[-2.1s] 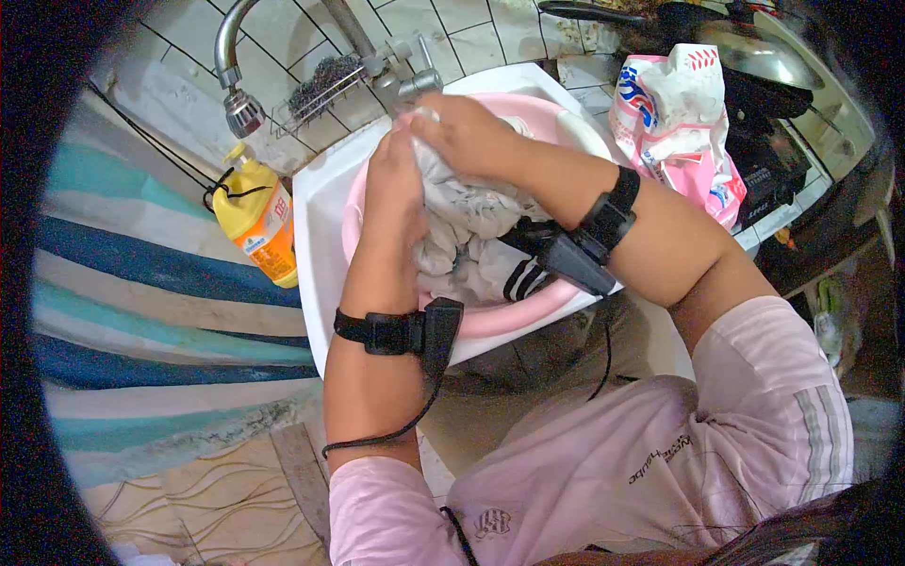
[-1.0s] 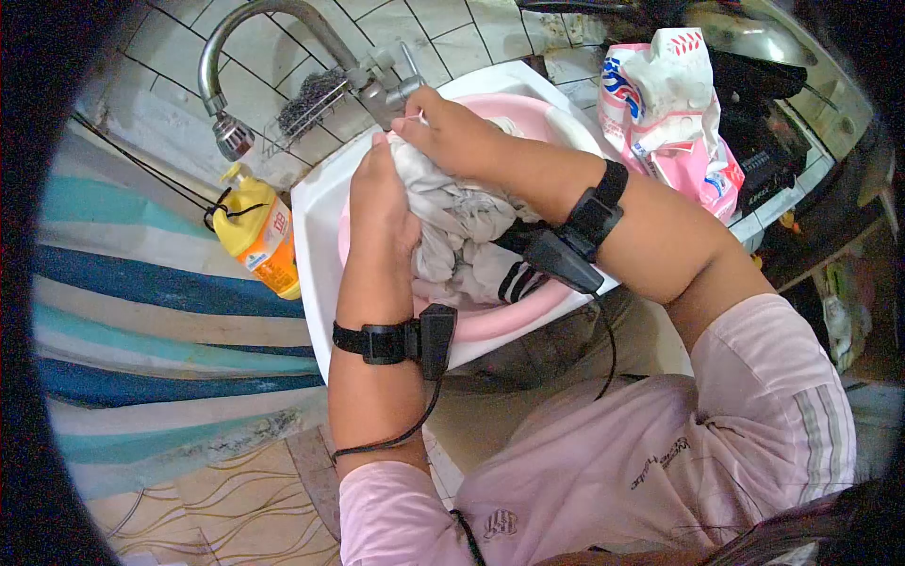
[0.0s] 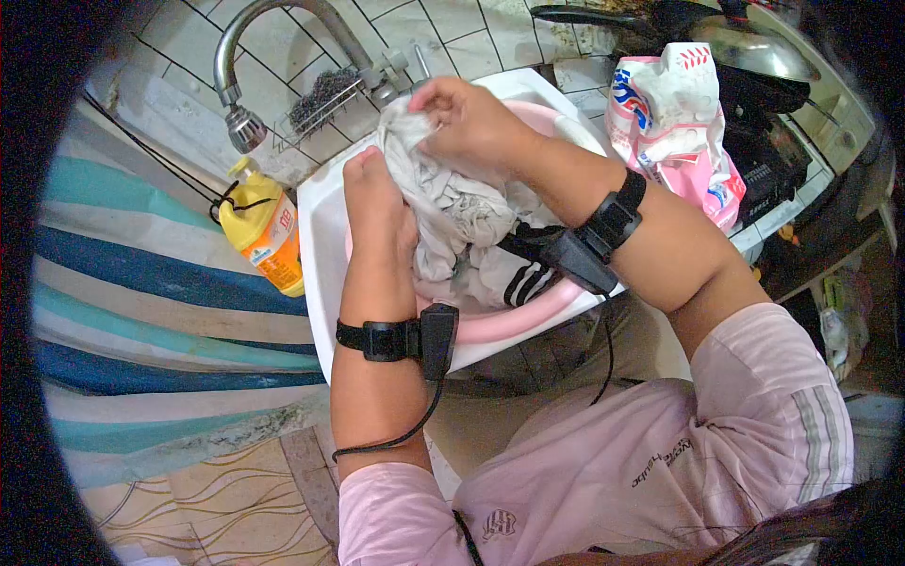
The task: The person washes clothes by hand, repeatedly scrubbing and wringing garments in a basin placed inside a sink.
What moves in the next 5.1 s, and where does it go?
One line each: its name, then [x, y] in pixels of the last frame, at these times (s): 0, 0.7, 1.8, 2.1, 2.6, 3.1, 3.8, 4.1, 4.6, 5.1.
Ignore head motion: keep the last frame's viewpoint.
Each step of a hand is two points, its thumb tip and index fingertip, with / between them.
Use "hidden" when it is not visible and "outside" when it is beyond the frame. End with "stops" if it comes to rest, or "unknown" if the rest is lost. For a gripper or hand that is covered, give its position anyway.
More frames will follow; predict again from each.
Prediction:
white wet garment: [452, 198] [459, 208] [454, 238] [462, 225] [465, 231] [468, 221] [465, 236] [462, 235] [461, 211] [461, 211]
left hand: [373, 139]/[392, 134] [422, 129]/[420, 123] [448, 160]/[439, 138] [445, 165]/[423, 148] [439, 166]/[432, 160] [460, 179]/[446, 163] [450, 177]/[440, 159] [451, 169]/[438, 148] [435, 168]/[417, 140] [423, 144]/[415, 144]
right hand: [423, 138]/[415, 120] [418, 138]/[415, 112] [391, 174]/[401, 163] [409, 136]/[430, 137] [401, 160]/[418, 157] [415, 135]/[431, 140] [400, 160]/[414, 153] [391, 161]/[411, 156] [419, 114]/[437, 120] [419, 115]/[439, 113]

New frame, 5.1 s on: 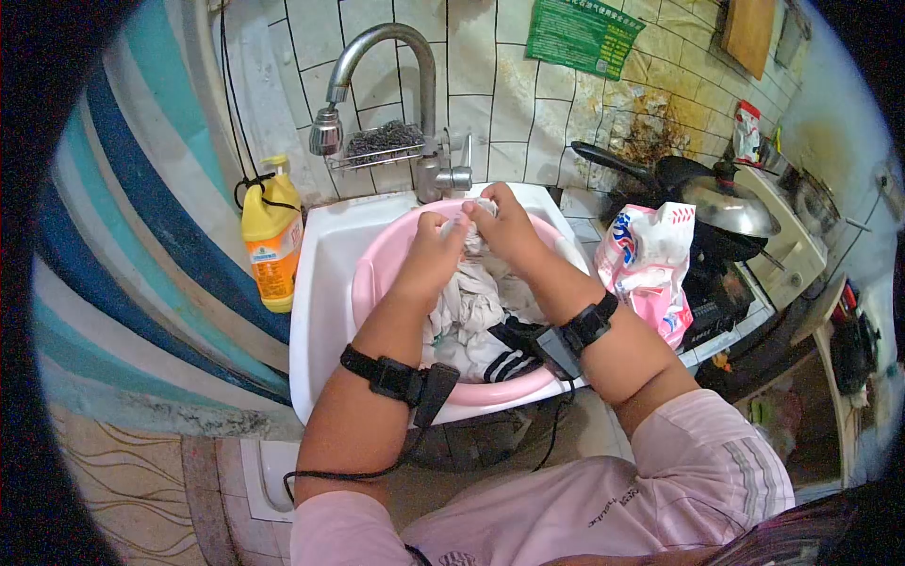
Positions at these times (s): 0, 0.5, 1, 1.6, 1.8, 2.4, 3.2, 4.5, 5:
white wet garment: [471, 290] [474, 295] [469, 302] [467, 308] [474, 296] [465, 309] stops
left hand: [466, 225]/[452, 221] [457, 216]/[463, 232] [443, 211]/[452, 221] [439, 213]/[455, 219] [451, 211]/[462, 216] [442, 212]/[456, 221] stops
right hand: [468, 199]/[479, 203] [466, 209]/[472, 213] [456, 221]/[464, 223] [442, 232]/[444, 230] [463, 212]/[466, 215] [441, 230]/[452, 231] [451, 219]/[460, 223] [443, 228]/[452, 231] [450, 217]/[459, 217]

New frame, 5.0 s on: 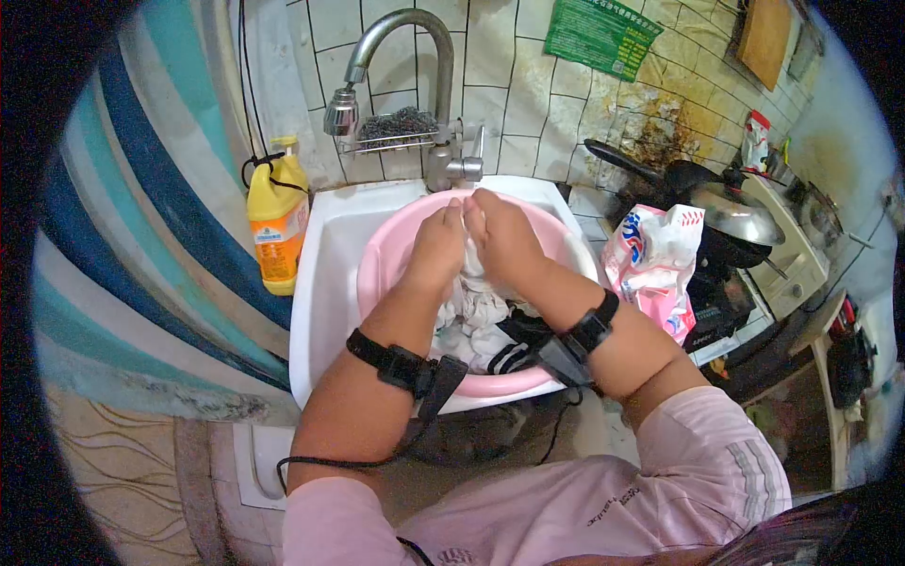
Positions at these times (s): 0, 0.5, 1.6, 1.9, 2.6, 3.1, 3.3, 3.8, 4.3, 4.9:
white wet garment: [475, 297] [479, 291] [474, 301] [474, 300] [478, 291] [477, 298] [475, 298] [478, 288] [476, 276] [468, 255]
left hand: [452, 198]/[471, 212] [456, 199]/[472, 214] [454, 199]/[476, 211] [452, 200]/[470, 210] [457, 196]/[473, 206] [457, 198]/[478, 211] [456, 198]/[478, 209] [460, 196]/[478, 210] [450, 197]/[453, 201] [381, 184]/[390, 188]
right hand: [463, 205]/[471, 207] [471, 203]/[476, 206] [460, 214]/[465, 217] [464, 218]/[467, 217] [476, 199]/[479, 204] [470, 202]/[480, 210] [465, 211]/[469, 212] [475, 197]/[480, 201] [467, 210]/[483, 178] [524, 193]/[525, 168]

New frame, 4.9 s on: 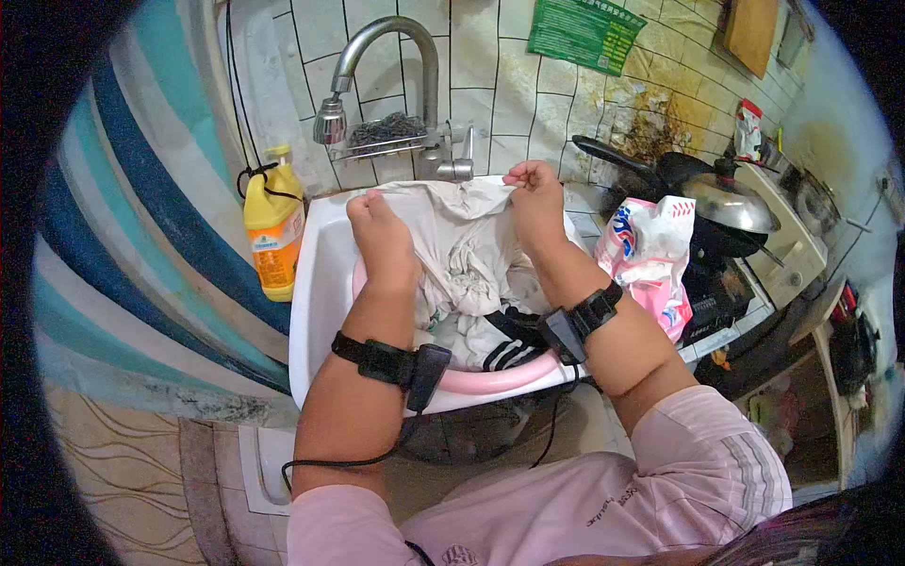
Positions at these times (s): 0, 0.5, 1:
white wet garment: [460, 255] [462, 278] [477, 275]
left hand: [372, 189]/[381, 192] [423, 220]/[419, 201] [470, 233]/[480, 218]
right hand: [513, 192]/[513, 167] [464, 247]/[458, 229] [479, 205]/[489, 193]

